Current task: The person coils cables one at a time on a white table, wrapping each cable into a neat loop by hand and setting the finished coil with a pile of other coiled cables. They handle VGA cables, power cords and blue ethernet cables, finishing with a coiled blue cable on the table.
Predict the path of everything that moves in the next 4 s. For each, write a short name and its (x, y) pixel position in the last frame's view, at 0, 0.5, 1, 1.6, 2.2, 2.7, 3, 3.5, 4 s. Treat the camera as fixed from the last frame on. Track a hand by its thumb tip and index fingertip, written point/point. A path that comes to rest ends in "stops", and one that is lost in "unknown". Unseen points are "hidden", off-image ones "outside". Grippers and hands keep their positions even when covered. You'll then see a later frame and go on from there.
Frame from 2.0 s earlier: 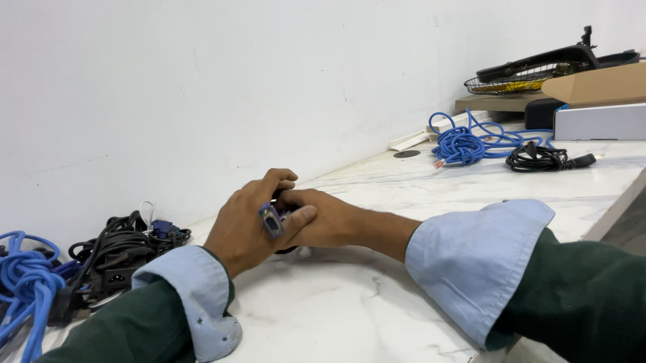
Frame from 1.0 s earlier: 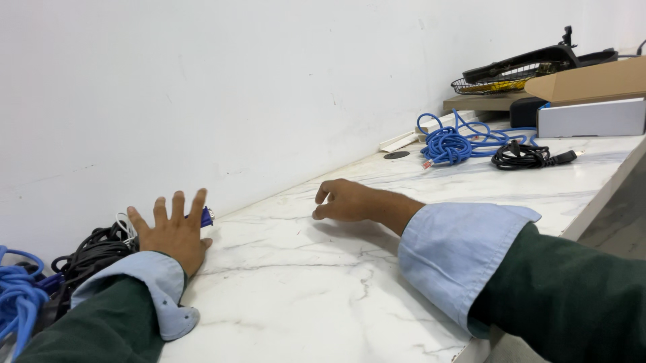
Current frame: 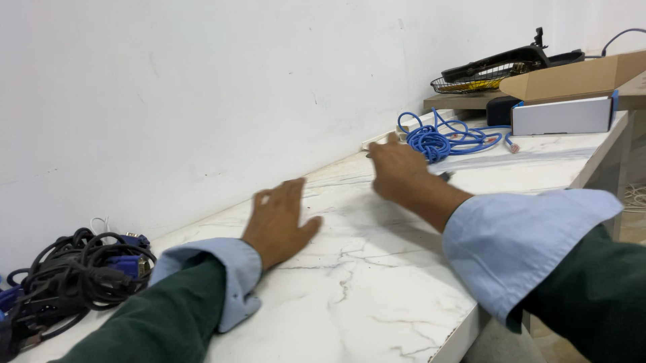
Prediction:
thin black cable: (429, 175) (327, 206) (288, 214) (285, 209) (291, 215) (278, 206) (302, 207) (294, 197) (273, 180)
left hand: (319, 219)/(300, 178) (338, 203)/(323, 209) (284, 192)/(282, 208) (286, 193)/(276, 183) (293, 205)/(286, 216) (267, 187)/(280, 197) (303, 199)/(299, 186) (290, 184)/(285, 185) (268, 168)/(260, 155)
right hand: (383, 180)/(376, 153) (316, 148)/(319, 154) (294, 210)/(289, 197) (296, 206)/(292, 187) (304, 207)/(306, 199) (288, 185)/(294, 181) (302, 169)/(312, 169) (306, 165)/(317, 156) (293, 160)/(304, 175)

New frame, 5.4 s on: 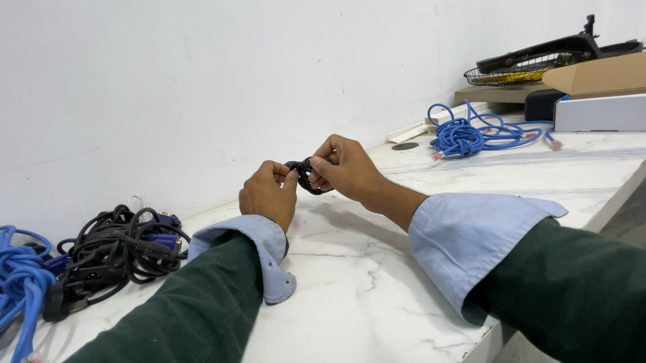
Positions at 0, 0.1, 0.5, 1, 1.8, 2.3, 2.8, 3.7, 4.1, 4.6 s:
thin black cable: (305, 174) (304, 175) (313, 172) (310, 170) (348, 175) (333, 169) (325, 179) (330, 193) (359, 197) (337, 193)
left hand: (294, 174)/(285, 178) (291, 173)/(284, 175) (304, 167)/(297, 168) (301, 163)/(295, 164) (314, 165)/(309, 165) (276, 181)/(268, 177) (312, 175)/(311, 163) (291, 193)/(301, 187) (340, 165)/(349, 176) (333, 203)/(298, 215)
right hand: (314, 159)/(319, 161) (312, 161)/(315, 165) (308, 168)/(319, 160) (310, 174)/(319, 167) (369, 106)/(352, 132) (380, 119)/(359, 136) (364, 114)/(331, 139) (377, 123)/(373, 144) (384, 122)/(379, 141) (377, 143)/(383, 164)

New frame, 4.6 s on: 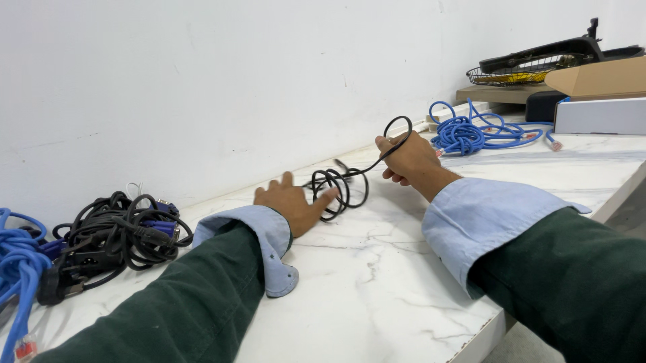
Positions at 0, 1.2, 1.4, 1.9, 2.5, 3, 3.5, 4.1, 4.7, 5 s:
thin black cable: (338, 188) (333, 182) (330, 179) (323, 177) (330, 187) (327, 186) (326, 160) (297, 163) (312, 172) (313, 170)
left hand: (334, 197)/(298, 209) (335, 207)/(331, 206) (341, 212)/(336, 209) (341, 210)/(342, 194) (343, 207)/(328, 186) (344, 198)/(322, 182) (329, 164)/(313, 183) (301, 164)/(299, 177) (313, 173)/(310, 176) (307, 164)/(301, 170)
right hand: (381, 139)/(386, 160) (409, 163)/(415, 164) (386, 161)/(389, 169) (367, 150)/(361, 161) (338, 180)/(339, 190) (327, 178)/(330, 193) (331, 150)/(335, 162) (300, 201)/(296, 204) (312, 179)/(317, 178) (310, 173)/(322, 181)

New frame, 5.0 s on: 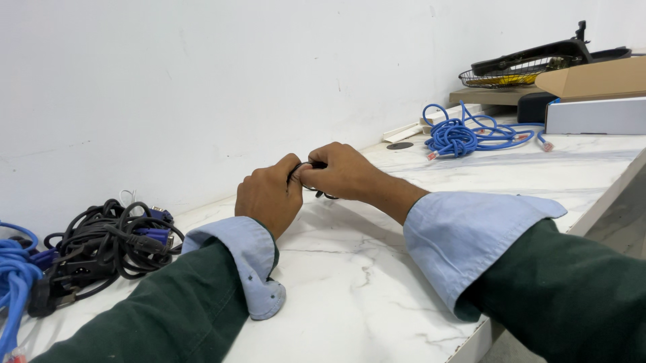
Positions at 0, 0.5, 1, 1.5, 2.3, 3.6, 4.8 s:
thin black cable: (309, 173) (316, 181) (314, 190) (309, 174) (316, 187) (383, 169) (302, 145)
left hand: (302, 168)/(297, 174) (236, 191)/(227, 197) (301, 194)/(294, 192) (230, 158)/(220, 175) (309, 195)/(294, 211) (289, 201)/(291, 196) (180, 170)/(179, 189)
right hand: (306, 177)/(318, 184) (382, 158)/(398, 159) (310, 197)/(313, 192) (393, 175)/(400, 172) (360, 195)/(349, 180) (299, 210)/(281, 182) (397, 126)/(422, 134)

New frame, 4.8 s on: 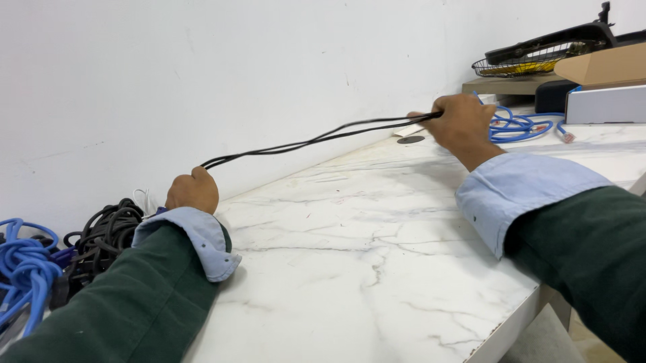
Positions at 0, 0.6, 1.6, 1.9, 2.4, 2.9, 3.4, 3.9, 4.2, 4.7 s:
thin black cable: (313, 141) (292, 167) (289, 165) (307, 167) (351, 167) (313, 180) (323, 193) (307, 191) (313, 209) (334, 152)
coiled blue ethernet cable: (498, 127) (498, 127) (513, 133) stops
left hand: (194, 169)/(193, 187) (220, 145)/(205, 154) (277, 173)/(267, 179) (298, 166)/(289, 170) (228, 174)/(227, 185) (292, 159)/(303, 167) (308, 150)/(327, 179) (295, 156)/(303, 164) (325, 154)/(321, 181) (298, 156)/(285, 181)
right hand: (410, 119)/(436, 127) (374, 146)/(380, 151) (424, 141)/(427, 125) (336, 189)/(322, 176) (463, 93)/(447, 109) (338, 123)/(341, 145) (325, 152)/(320, 172) (308, 172)/(315, 182) (322, 180)/(310, 153) (371, 162)/(385, 162)

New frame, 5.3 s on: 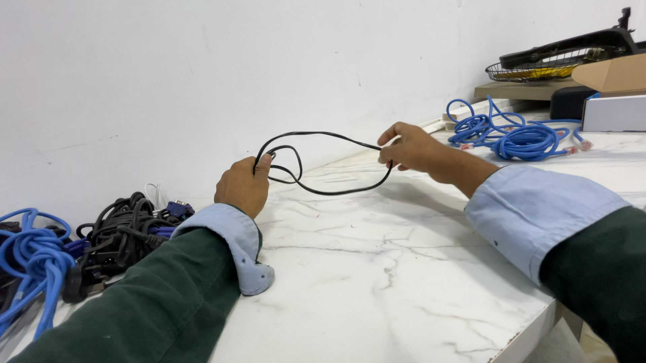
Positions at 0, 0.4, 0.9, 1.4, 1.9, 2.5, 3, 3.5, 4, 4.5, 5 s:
thin black cable: (308, 163) (352, 174) (360, 149) (361, 176) (356, 209) (377, 157) (332, 173) (349, 170) (319, 165) (329, 177) (311, 182)
left hand: (267, 155)/(261, 178) (308, 151)/(305, 180) (306, 168)/(294, 183) (287, 199)/(287, 201) (394, 175)/(327, 125) (358, 175)/(344, 198) (324, 170)/(321, 186) (324, 188)/(301, 213) (314, 131)/(323, 155) (322, 165)/(314, 209) (312, 153)/(318, 185)
right hand: (383, 157)/(382, 146) (354, 164)/(367, 163) (408, 83)/(425, 101) (399, 95)/(414, 120) (321, 129)/(338, 164) (419, 87)/(437, 103) (337, 186)/(325, 156) (365, 167)/(389, 170) (336, 182)/(349, 193) (322, 178)/(338, 184) (321, 182)/(325, 186)

